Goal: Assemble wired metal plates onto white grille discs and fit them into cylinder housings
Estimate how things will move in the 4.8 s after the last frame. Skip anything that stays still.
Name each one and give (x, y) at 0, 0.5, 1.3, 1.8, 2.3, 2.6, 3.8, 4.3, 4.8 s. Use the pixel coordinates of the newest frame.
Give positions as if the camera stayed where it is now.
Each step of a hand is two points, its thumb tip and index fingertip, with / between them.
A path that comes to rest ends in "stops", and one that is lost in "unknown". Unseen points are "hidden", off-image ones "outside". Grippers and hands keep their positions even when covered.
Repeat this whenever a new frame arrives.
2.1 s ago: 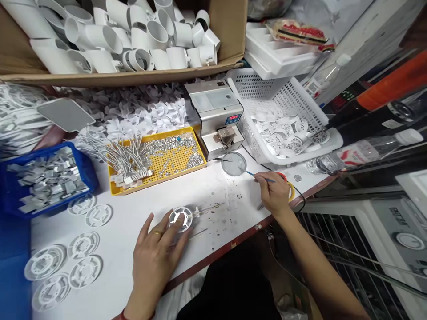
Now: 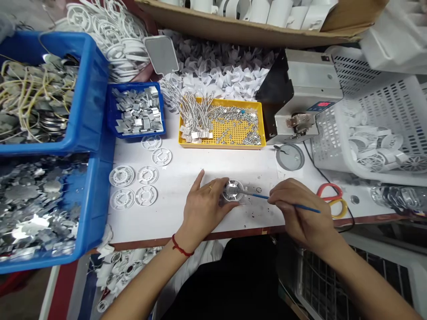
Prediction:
thin blue brush: (282, 202) (293, 219) (218, 231) (223, 231) (301, 209) (328, 166) (327, 175) (317, 180) (317, 180)
left hand: (239, 200)/(228, 181) (212, 214)/(204, 187) (209, 209)/(204, 194) (210, 209)/(204, 193) (208, 207)/(201, 191) (209, 201)/(201, 186) (206, 209)/(195, 184) (90, 14)/(84, 15) (96, 14)/(87, 3)
right hand: (277, 200)/(267, 208) (297, 208)/(283, 209) (215, 226)/(211, 233) (223, 225)/(220, 235) (320, 204)/(296, 202) (330, 165)/(318, 168) (340, 174)/(319, 181) unknown

